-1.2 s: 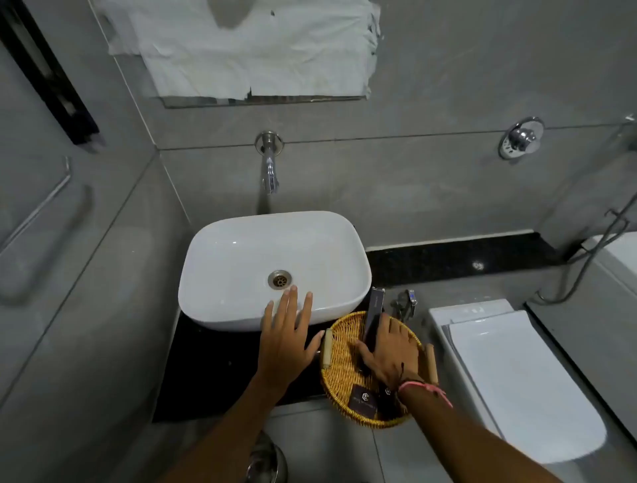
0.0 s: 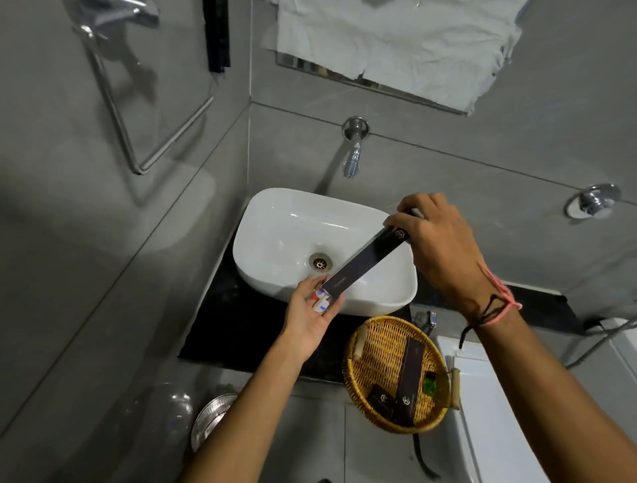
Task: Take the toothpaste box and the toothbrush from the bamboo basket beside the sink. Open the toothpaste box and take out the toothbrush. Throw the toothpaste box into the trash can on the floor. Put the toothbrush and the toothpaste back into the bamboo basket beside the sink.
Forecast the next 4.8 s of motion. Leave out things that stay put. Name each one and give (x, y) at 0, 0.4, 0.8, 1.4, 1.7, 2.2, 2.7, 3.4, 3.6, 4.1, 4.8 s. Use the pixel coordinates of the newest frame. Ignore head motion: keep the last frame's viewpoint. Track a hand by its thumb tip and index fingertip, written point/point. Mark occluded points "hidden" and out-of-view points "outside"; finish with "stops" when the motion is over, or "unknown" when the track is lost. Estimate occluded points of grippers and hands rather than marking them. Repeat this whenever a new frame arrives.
long dark cardboard box: (364, 261) (373, 271) (366, 293) (257, 436) (246, 422) (225, 463) (225, 463) (225, 463) (225, 463) (225, 463) hidden
small toothpaste tube with red cap: (320, 301) (296, 317) (218, 378) outside outside outside (212, 480) outside (213, 451) (293, 329) (393, 348)
white toothbrush: hidden (312, 309) (252, 360) outside outside outside outside outside (241, 465) (351, 365) (415, 353)
left hand: (320, 276)/(332, 278) (300, 307)/(303, 301) (229, 377)/(229, 367) outside outside outside (222, 481)/(215, 475) outside (217, 460)/(213, 450) (297, 342)/(287, 316) (395, 358)/(386, 345)
right hand: (413, 235)/(390, 214) (417, 260)/(405, 239) (378, 339)/(381, 321) outside/(269, 479) (251, 459)/(261, 451) outside outside/(235, 469) outside (253, 475)/outside (362, 389)/(349, 396) (417, 357)/(414, 359)

